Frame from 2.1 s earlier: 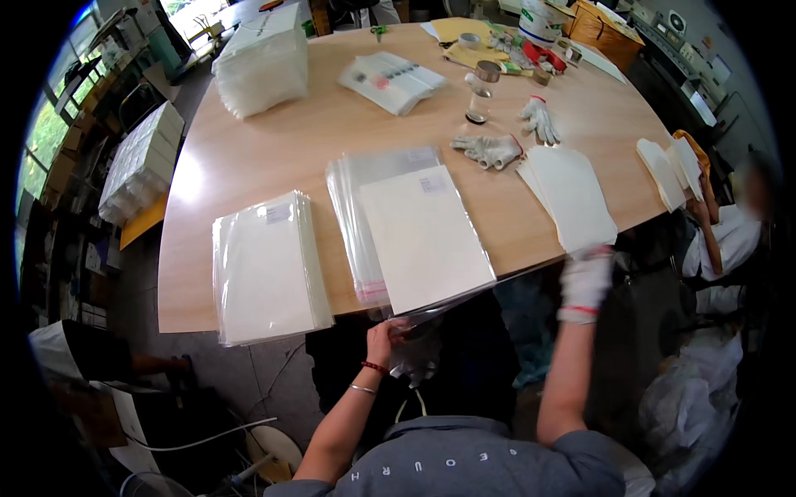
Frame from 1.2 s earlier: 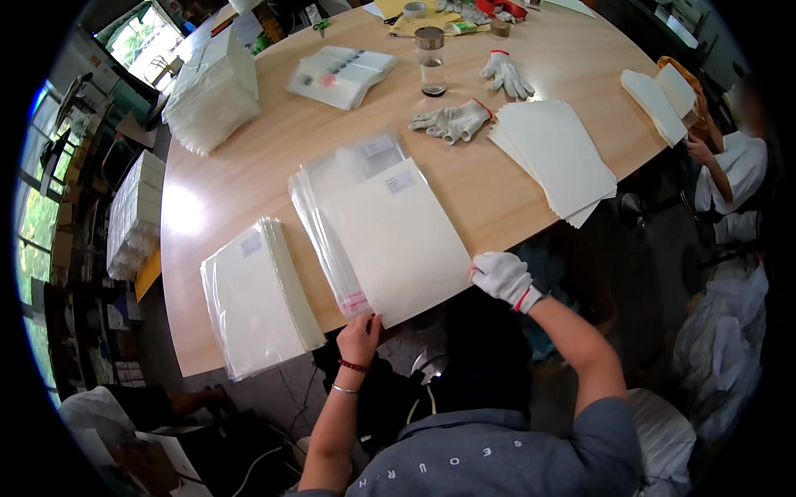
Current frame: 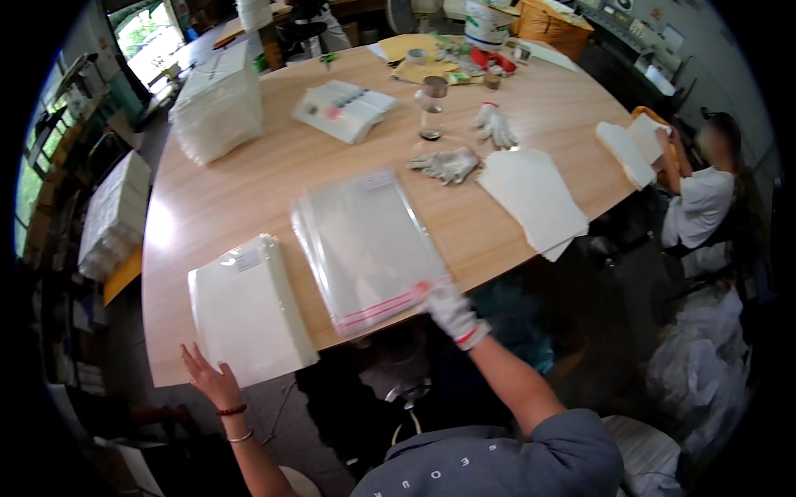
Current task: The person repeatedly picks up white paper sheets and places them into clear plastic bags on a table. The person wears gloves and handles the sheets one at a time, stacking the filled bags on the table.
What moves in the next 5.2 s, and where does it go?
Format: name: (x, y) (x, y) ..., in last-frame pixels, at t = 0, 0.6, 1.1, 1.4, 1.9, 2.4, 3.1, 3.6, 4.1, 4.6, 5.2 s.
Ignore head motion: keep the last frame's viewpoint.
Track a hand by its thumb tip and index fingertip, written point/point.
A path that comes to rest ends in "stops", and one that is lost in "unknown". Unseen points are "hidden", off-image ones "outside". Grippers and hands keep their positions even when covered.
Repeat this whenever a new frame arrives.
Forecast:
white paper sheet: (537, 198) (537, 198) (544, 198) (543, 197) (554, 193) (452, 315) (440, 316) (389, 262) stops
clear plastic bag: (371, 246) (371, 246) (371, 246) (371, 246) (374, 243) (371, 239) (385, 239) (393, 262) (394, 262) (390, 264) (387, 267)
left hand: (217, 364)/(193, 342) (354, 320)/(355, 301) (376, 320)/(379, 302) (371, 318)/(374, 299) (360, 284)/(361, 282) (350, 283)/(347, 277) (420, 306)/(423, 298) (393, 347)/(389, 338) (369, 348)/(382, 350) (357, 359)/(352, 341) (351, 334)/(343, 333)
right hand: (430, 295)/(424, 293) (569, 240)/(564, 243) (574, 236)/(565, 243) (577, 234)/(568, 238) (577, 234)/(574, 233) (517, 347)/(508, 339) (490, 360)/(484, 360) (434, 329)/(428, 331) (386, 349)/(388, 346) (504, 317)/(502, 305) (463, 288)/(469, 284)

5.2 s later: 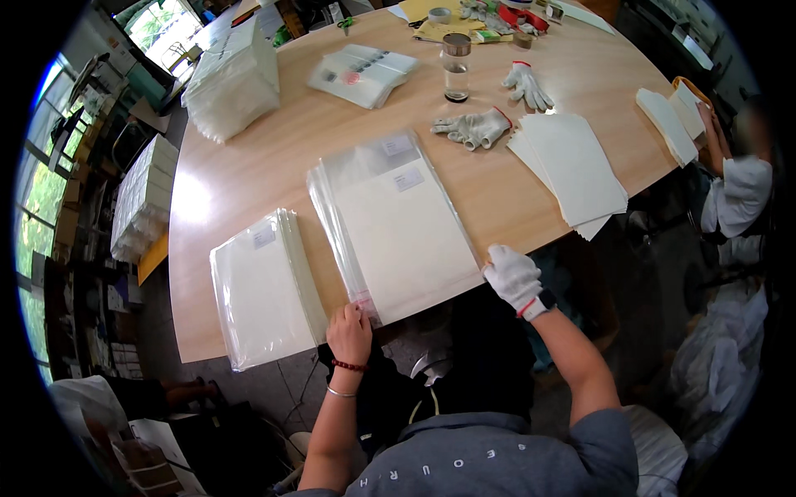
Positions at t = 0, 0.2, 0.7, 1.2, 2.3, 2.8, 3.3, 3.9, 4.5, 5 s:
white paper sheet: (409, 239) (409, 238) (407, 231) (329, 235) (262, 292) stops
clear plastic bag: (409, 239) (409, 238) (407, 232) (327, 236) (262, 292) stops
white paper sheet: (573, 168) (573, 168) (573, 168) (573, 168) (576, 164) (587, 157) (471, 346) (481, 310) (417, 236) (409, 241)
clear plastic bag: hidden hidden hidden (396, 223) (396, 223) (395, 216) (390, 221) (392, 220) (416, 236) (408, 242)
left hand: (369, 311)/(361, 310) (407, 328)/(402, 312) (383, 305)/(392, 304) (294, 333)/(297, 330) (394, 262)/(382, 241) (397, 287)/(397, 279) (397, 273)/(398, 269) (410, 292)/(413, 289) (454, 315)/(456, 309) (398, 327)/(414, 325)
right hand: (489, 264)/(495, 260) (498, 282)/(498, 285) (490, 273)/(493, 286) (406, 282)/(396, 268) (575, 226)/(581, 215) (615, 196)/(613, 197) (550, 355)/(541, 344) (535, 358)/(529, 349) (457, 298)/(453, 297) (412, 335)/(414, 331)

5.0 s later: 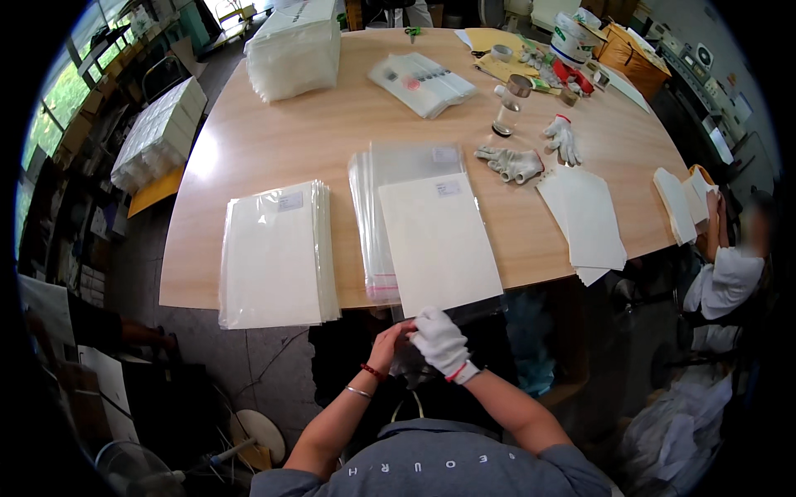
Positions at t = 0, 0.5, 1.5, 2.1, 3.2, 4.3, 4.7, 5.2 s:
white paper sheet: (439, 244) (439, 247) (439, 251) (273, 246) (273, 255) stops
clear plastic bag: (439, 244) (438, 247) (438, 251) (273, 246) (273, 255) stops
white paper sheet: (586, 219) (586, 219) (586, 219) (586, 219) (595, 218) (477, 310) (489, 295) (462, 286)
clear plastic bag: hidden hidden hidden (425, 212) (425, 212) (424, 210) (426, 209) (449, 257)
left hand: (398, 324)/(412, 326) (387, 323)/(400, 324) (376, 310)/(380, 314) (228, 309)/(226, 295) (400, 286)/(405, 265) (400, 243)/(401, 237) (411, 266)/(410, 268) (457, 325)/(462, 316)
right hand: (416, 332)/(419, 329) (610, 297)/(605, 299) (495, 292)/(499, 292) (320, 295)/(320, 286) (596, 255)/(592, 263) (519, 369)/(515, 371) (515, 359)/(513, 365) (473, 356)/(465, 352)

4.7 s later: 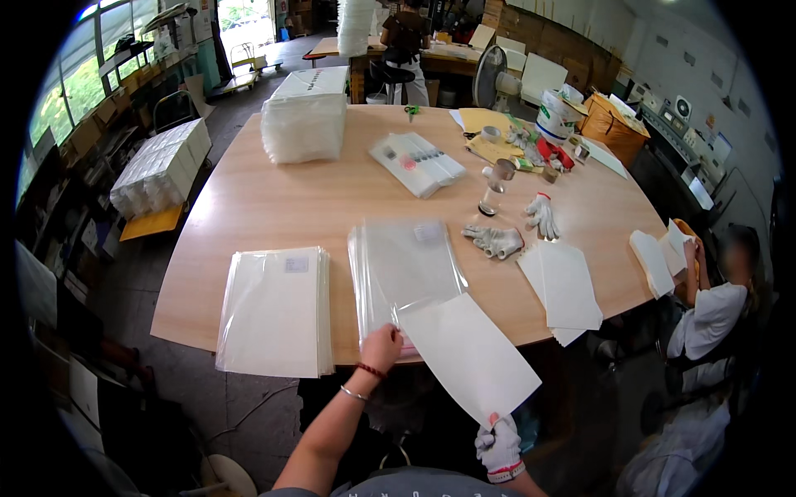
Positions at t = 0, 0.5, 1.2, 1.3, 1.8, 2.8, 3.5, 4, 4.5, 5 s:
white paper sheet: (470, 355) (445, 349) (426, 312) (427, 311) (423, 312) (426, 321) (268, 305) (267, 312) stops
clear plastic bag: (413, 281) (433, 326) (425, 312) (427, 311) (421, 313) (424, 322) (268, 305) (267, 312) stops
white paper sheet: (567, 285) (567, 285) (567, 285) (567, 285) (567, 285) (567, 285) (567, 285) (568, 286) (575, 285) (488, 360)
left hand: (398, 332)/(396, 334) (439, 387)/(444, 380) (390, 386)/(402, 385) (388, 387)/(399, 388) (376, 386)/(384, 386) (382, 374)/(382, 374) (221, 360)/(210, 338) (284, 344)/(276, 320) (388, 332)/(392, 318) (386, 311)/(386, 310)
right hand: (496, 412)/(494, 417) (456, 412)/(448, 408) (406, 389)/(409, 387) (394, 389)/(398, 386) (557, 388)/(558, 387) (475, 360)/(476, 354) (309, 359)/(310, 355) (544, 324)/(550, 323) (590, 311)/(585, 317) (546, 388)/(537, 378)

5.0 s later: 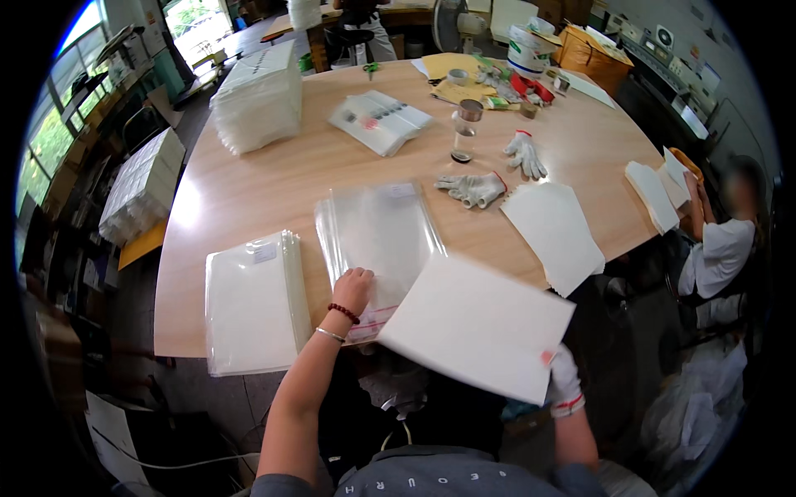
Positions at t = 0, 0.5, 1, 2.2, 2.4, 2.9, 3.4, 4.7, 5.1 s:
white paper sheet: (479, 326) (450, 322) (448, 337) (408, 278) (412, 278) (405, 282) (413, 288) (252, 302) (252, 302)
clear plastic bag: (384, 250) (385, 246) (395, 252) (409, 278) (412, 278) (405, 282) (413, 288) (252, 302) (252, 302)
left hand: (369, 282)/(369, 280) (363, 283)/(364, 284) (433, 321)/(431, 310) (365, 354)/(385, 357) (367, 357)/(370, 355) (377, 350)/(369, 352) (374, 350)/(374, 346) (322, 320)/(323, 304) (373, 304)/(376, 295)
right hand: (548, 351)/(538, 339) (504, 369)/(499, 368) (495, 385)/(491, 382) (567, 292)/(560, 294) (541, 377)/(542, 377) (472, 323)/(475, 323) (468, 330)/(468, 314) (598, 283)/(591, 281) (598, 254)/(594, 258)

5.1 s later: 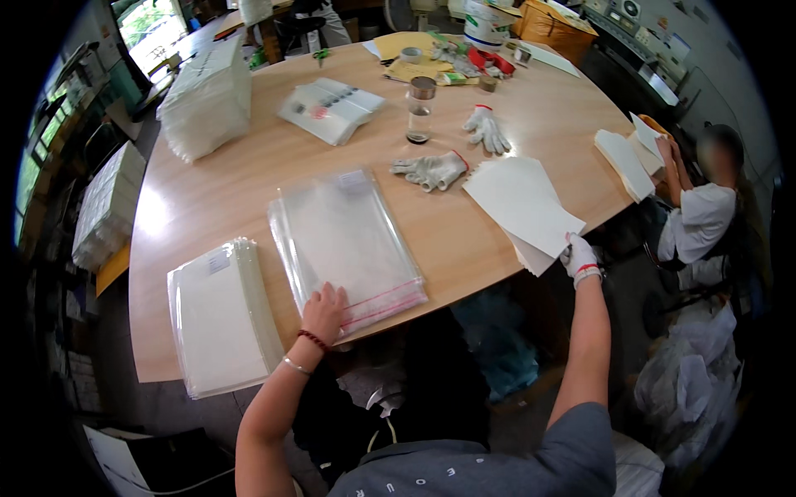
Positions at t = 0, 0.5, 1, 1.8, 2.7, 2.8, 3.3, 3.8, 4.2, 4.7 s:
white paper sheet: (529, 206) (428, 357) (421, 326) (369, 272) (372, 275) (371, 275) (367, 281) (373, 290) (213, 320) (218, 319)
clear plastic bag: (350, 247) (345, 248) (340, 246) (371, 272) (371, 275) (371, 276) (367, 281) (373, 290) (213, 320) (218, 319)
left hand: (336, 306)/(338, 296) (325, 287)/(328, 279) (333, 301)/(338, 301) (392, 351)/(387, 338) (344, 362)/(350, 359) (340, 366)/(336, 356) (346, 352)/(337, 355) (337, 359)/(334, 350) (196, 385)/(189, 372) (194, 369)/(171, 353)
right hand: (570, 228)/(567, 233) (511, 358)/(497, 349) (483, 359)/(478, 351) (413, 332)/(406, 332) (548, 318)/(548, 322) (511, 337)/(512, 331) (440, 312)/(446, 312) (434, 328)/(430, 316) (263, 359)/(262, 350) (506, 288)/(504, 286)

